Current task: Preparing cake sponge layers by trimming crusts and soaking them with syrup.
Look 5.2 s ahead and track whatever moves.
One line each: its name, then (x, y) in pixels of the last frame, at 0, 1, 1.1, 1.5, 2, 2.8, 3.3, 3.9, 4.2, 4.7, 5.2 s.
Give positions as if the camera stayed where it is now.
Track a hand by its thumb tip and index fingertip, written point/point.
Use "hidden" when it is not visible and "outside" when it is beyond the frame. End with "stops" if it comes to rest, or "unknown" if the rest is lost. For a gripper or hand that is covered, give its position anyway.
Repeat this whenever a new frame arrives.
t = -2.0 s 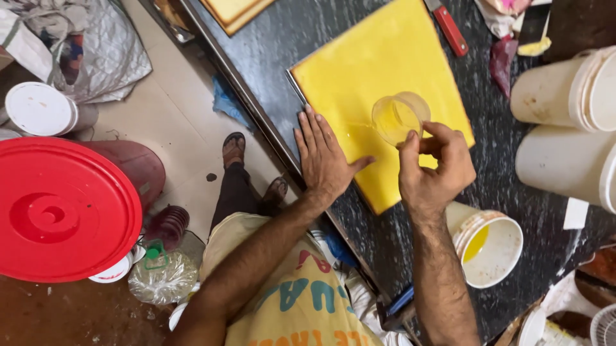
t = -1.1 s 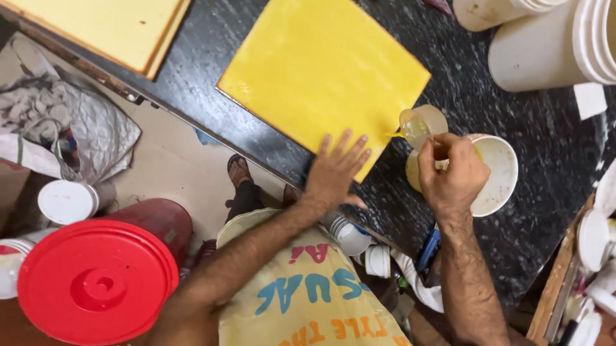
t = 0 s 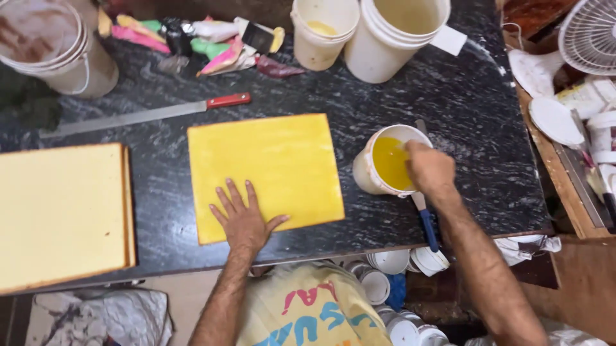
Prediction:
small clear plastic cup: hidden (393, 139) (397, 132) (396, 147) (400, 145) (251, 179) (218, 164) (192, 76) (198, 73) (242, 136) (228, 66)
left hand: (286, 218)/(245, 182) (266, 195)/(215, 175) (258, 197)/(209, 177) (266, 206)/(225, 176) (279, 215)/(241, 175) (222, 226)/(175, 187) (222, 215)/(177, 175) (215, 153)/(175, 121) (214, 143)/(171, 107) (246, 211)/(204, 170) (229, 143)/(182, 107)
right hand: (409, 159)/(410, 148) (397, 151)/(389, 142) (403, 142)/(395, 132) (401, 154)/(391, 146) (418, 150)/(413, 136) (265, 170)/(260, 156) (230, 156)/(229, 142) (202, 70)/(199, 61) (210, 67)/(207, 57) (253, 128)/(254, 117) (239, 63)/(239, 55)

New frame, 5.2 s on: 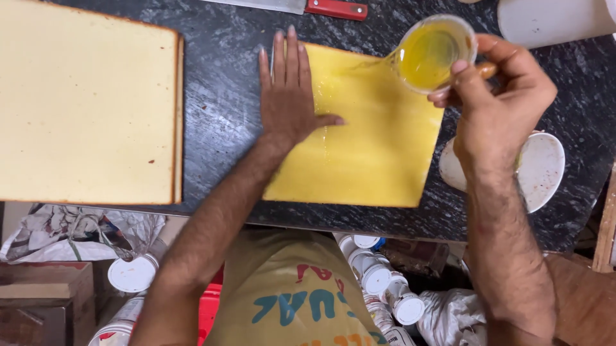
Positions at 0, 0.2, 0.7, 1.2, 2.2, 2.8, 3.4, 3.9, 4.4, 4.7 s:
small clear plastic cup: (435, 54) (457, 71) (444, 178) (497, 75) (511, 97) (498, 158) (507, 140) (508, 177) (510, 205) (485, 205)
left hand: (344, 124)/(296, 46) (357, 129)/(319, 45) (369, 230)/(340, 160) (385, 137)/(353, 59) (406, 149)/(377, 74) (418, 225)/(399, 156) (411, 241)/(418, 165) (392, 253)/(389, 190) (423, 221)/(425, 153) (401, 270)/(402, 209)
right hand: (461, 61)/(465, 45) (482, 79)/(487, 65) (470, 184)/(478, 168) (518, 86)/(531, 77) (528, 111)/(546, 111) (513, 171)/(529, 169) (508, 156)/(520, 163) (481, 237)/(488, 247) (513, 212)/(527, 201) (495, 211)/(486, 191)

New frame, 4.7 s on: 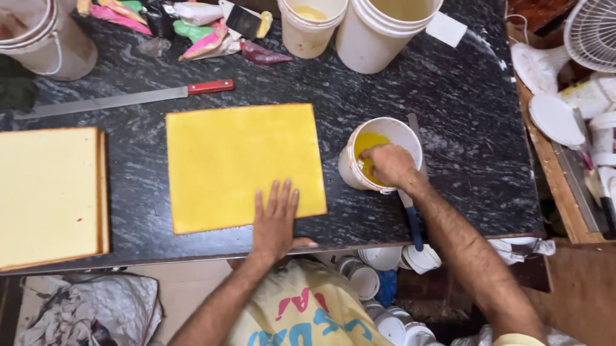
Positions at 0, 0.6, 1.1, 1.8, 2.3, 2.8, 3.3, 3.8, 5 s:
small clear plastic cup: (368, 165) (373, 150) (327, 163) (325, 72) (335, 113) (297, 165) (295, 156) (245, 163) (251, 100)
left hand: (315, 244)/(293, 187) (306, 244)/(292, 191) (278, 213)/(237, 168) (307, 145)/(266, 98) (302, 232)/(290, 171) (264, 225)/(218, 189) (288, 219)/(254, 178) (214, 211)/(163, 185) (243, 197)/(216, 142)
right hand: (376, 166)/(363, 154) (391, 154)/(384, 139) (342, 161)/(342, 147) (337, 73)/(338, 63) (347, 113)/(350, 103) (309, 164)/(311, 151) (304, 158)/(307, 143) (257, 162)/(260, 147) (261, 98)/(262, 85)

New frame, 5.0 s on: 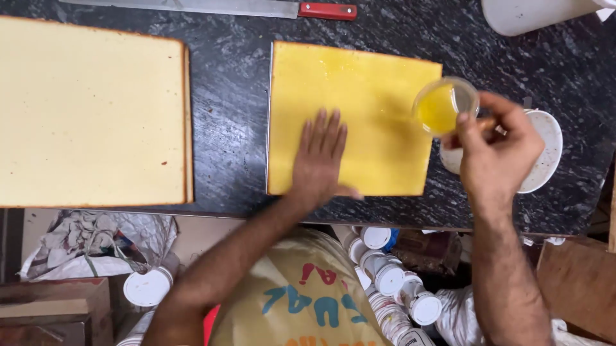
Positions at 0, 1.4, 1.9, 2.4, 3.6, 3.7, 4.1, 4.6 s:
small clear plastic cup: (446, 107) (535, 79) (481, 191) (365, 190) (428, 183) (399, 179) (449, 142) (415, 181)
left hand: (358, 194)/(340, 120) (429, 186)/(427, 113) (345, 230)/(333, 169) (332, 210)/(272, 181) (332, 190)/(288, 143) (301, 177)/(246, 132) (167, 139)/(93, 113) (329, 186)/(299, 136)
right hand: (467, 111)/(475, 95) (553, 87)/(569, 74) (496, 201)/(509, 195) (383, 202)/(395, 198) (435, 197)/(443, 203) (411, 195)/(420, 202) (443, 172)/(453, 177) (439, 203)/(447, 209)

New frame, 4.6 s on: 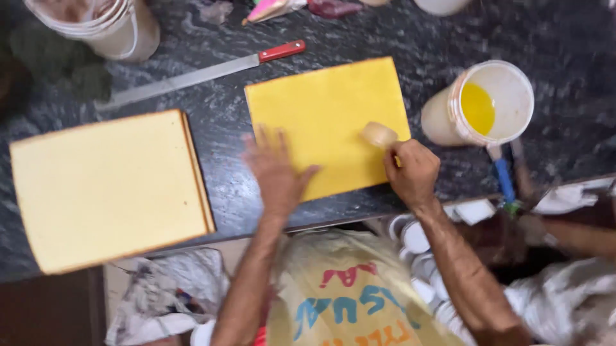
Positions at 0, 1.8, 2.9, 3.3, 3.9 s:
small clear plastic cup: (379, 135) outside stops
small white bucket of yellow syrup with orange-marked rim: (479, 105) (615, 108) hidden hidden hidden
dark green cloth: (65, 69) (65, 69) (65, 69) (65, 69) (56, 41)
left hand: (317, 171)/(276, 135) (429, 145)/(388, 112) (139, 140)/(78, 139) (177, 184)/(149, 148) (84, 36)/(47, 14)
right hand: (407, 146)/(413, 147) outside (519, 142)/(521, 135) (379, 147)/(384, 140) (430, 217)/(433, 203)

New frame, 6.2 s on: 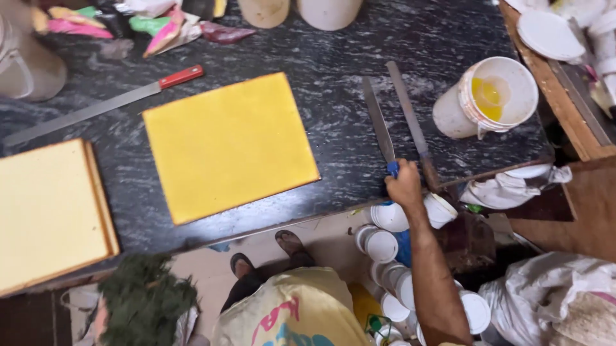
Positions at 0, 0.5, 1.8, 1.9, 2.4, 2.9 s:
blue-handled palette knife: (382, 130) (257, 202) (210, 212) (247, 165) (162, 223) (127, 282)
dark green cloth: (146, 300) (137, 317) (92, 317) (83, 323) (133, 306) (164, 257)
left hand: (107, 330)/(128, 302) (69, 332)/(92, 301) outside/(49, 312) outside/(45, 316) (62, 333)/(94, 291) (127, 262)/(135, 250)
right hand: (392, 177)/(399, 161) (304, 240)/(288, 216) (266, 240)/(250, 220) (283, 215)/(274, 191) (216, 261)/(206, 243) (198, 297)/(198, 285)

